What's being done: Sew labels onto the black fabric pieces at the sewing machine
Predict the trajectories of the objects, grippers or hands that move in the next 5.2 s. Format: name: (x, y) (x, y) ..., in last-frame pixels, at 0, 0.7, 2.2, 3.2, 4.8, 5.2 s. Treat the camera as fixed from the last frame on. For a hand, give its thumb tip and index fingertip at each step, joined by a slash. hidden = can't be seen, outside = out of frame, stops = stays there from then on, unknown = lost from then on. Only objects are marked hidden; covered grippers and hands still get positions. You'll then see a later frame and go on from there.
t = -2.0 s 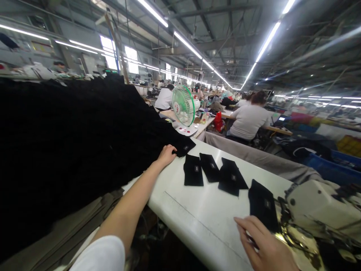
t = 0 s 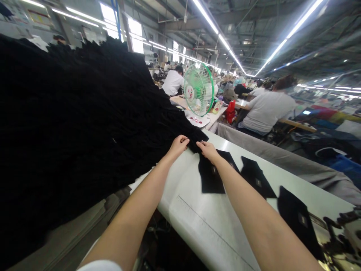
black labeled fabric piece: (211, 178) (213, 173) (241, 151) (243, 176) (301, 213) (249, 172)
black labeled fabric piece: (228, 160) (228, 160) (235, 157) hidden hidden hidden
black labeled fabric piece: (257, 178) (257, 178) (257, 178) (243, 189) hidden hidden
black labeled fabric piece: (299, 218) (299, 218) (299, 218) (299, 218) (307, 226) hidden
small metal thread snips: (203, 143) (217, 149) hidden hidden hidden hidden
left hand: (187, 141)/(188, 140) (204, 163)/(198, 162) (224, 156)/(220, 156) (226, 174)/(226, 170) (290, 225)/(282, 206) (233, 177)/(229, 172)
right hand: (193, 145)/(195, 147) (211, 149)/(212, 147) (250, 143)/(252, 140) (251, 163)/(252, 163) unknown

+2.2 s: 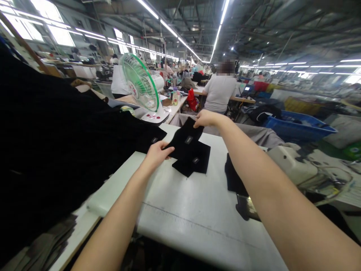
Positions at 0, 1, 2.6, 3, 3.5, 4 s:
black labeled fabric piece: (185, 140) (195, 160) (236, 173) (196, 156) (147, 142) (150, 148)
black labeled fabric piece: (195, 160) (200, 173) hidden hidden hidden hidden
stack of black labeled fabric pieces: (151, 139) (151, 139) (151, 139) (151, 139) (151, 139) (153, 150)
left hand: (173, 149)/(171, 150) (180, 164)/(179, 161) (230, 186)/(225, 174) (185, 165)/(183, 161) (136, 148)/(133, 147) (135, 155)/(131, 152)
right hand: (194, 130)/(196, 127) (201, 147)/(203, 146) unknown

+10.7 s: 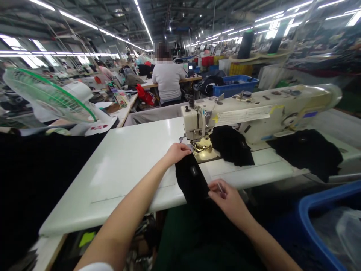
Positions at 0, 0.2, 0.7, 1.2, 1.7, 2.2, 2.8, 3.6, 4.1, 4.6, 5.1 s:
black labeled fabric piece: (192, 178) (192, 177) (191, 173) (191, 171) (191, 170) (190, 164) (190, 160) (185, 145) (182, 138) (181, 136) (171, 136)
small metal thread snips: (221, 188) (219, 195) (214, 192) (211, 190) (210, 190) (213, 193) (212, 189) (203, 167) (217, 169) (248, 156) (258, 155)
left hand: (191, 152)/(190, 154) (194, 152)/(193, 151) (192, 151)/(194, 152) (192, 150)/(194, 150) (192, 150)/(194, 151) (194, 171)/(201, 169) (198, 187)/(206, 181) (194, 163)/(198, 160) (192, 152)/(195, 151) (191, 150)/(195, 148) (179, 151)/(181, 148)
right hand: (211, 190)/(210, 188) (208, 192)/(204, 190) (210, 189)/(203, 187) (209, 188)/(204, 187) (212, 189)/(204, 187) (213, 192)/(204, 185) (212, 186)/(203, 180) (203, 167)/(198, 161) (219, 170)/(211, 162) (239, 157)/(242, 150) (249, 150)/(248, 149)

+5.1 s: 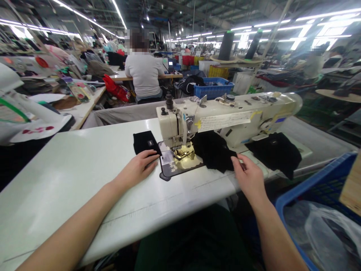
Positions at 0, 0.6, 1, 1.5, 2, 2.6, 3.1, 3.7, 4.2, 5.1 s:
black labeled fabric piece: (146, 144) (102, 161) stops
black labeled fabric piece: (217, 153) (186, 181) (178, 186) (172, 190) (171, 192) (171, 187) (171, 186) (170, 177) (169, 171) (164, 154)
small metal thread snips: (242, 163) (212, 237) (214, 198) (201, 211) (198, 220) (195, 213) (194, 212) (195, 220) (192, 206) (182, 175)
left hand: (156, 163)/(159, 157) (184, 180)/(187, 177) (166, 165)/(168, 165) (170, 158)/(171, 162) (172, 162)/(175, 164) (174, 159)/(176, 160) (173, 160)/(175, 160) (180, 188)/(184, 179) (179, 184)/(184, 175) (177, 176)/(179, 175)
right hand: (233, 159)/(231, 157) (198, 221)/(196, 204) (197, 197)/(196, 203) (188, 208)/(187, 208) (197, 210)/(184, 207) (193, 206)/(184, 205) (193, 205)/(185, 205) (197, 210)/(184, 201) (196, 204)/(183, 195) (184, 175)/(178, 171)

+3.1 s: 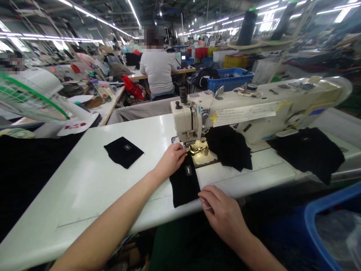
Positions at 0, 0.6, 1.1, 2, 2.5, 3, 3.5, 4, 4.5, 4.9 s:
black labeled fabric piece: (184, 179) (184, 170) (182, 165) (178, 148) (175, 140) (173, 138) (166, 137) (120, 150) (118, 157) (118, 157)
black labeled fabric piece: hidden hidden hidden hidden hidden hidden (228, 143) (228, 145) (230, 202) (194, 190)
small metal thread snips: (208, 206) (209, 215) (206, 200) (195, 169) (199, 176) (201, 180) (234, 169) (245, 165) (273, 245) (226, 188)
left hand: (186, 154)/(188, 154) (194, 182)/(198, 173) (192, 178)/(197, 169) (190, 170)/(192, 169) (187, 158)/(189, 157) (185, 154)/(189, 154) (175, 147)/(175, 140) (133, 153)/(132, 151) (224, 197)/(240, 185) (190, 166)/(192, 159)
right hand: (206, 200)/(198, 198) (211, 205)/(198, 194) (209, 199)/(197, 189) (197, 169)/(192, 165) (201, 175)/(193, 166) (205, 180)/(195, 172) (227, 166)/(225, 156) (243, 159)/(238, 156) (255, 204)/(241, 187) (207, 189)/(206, 195)

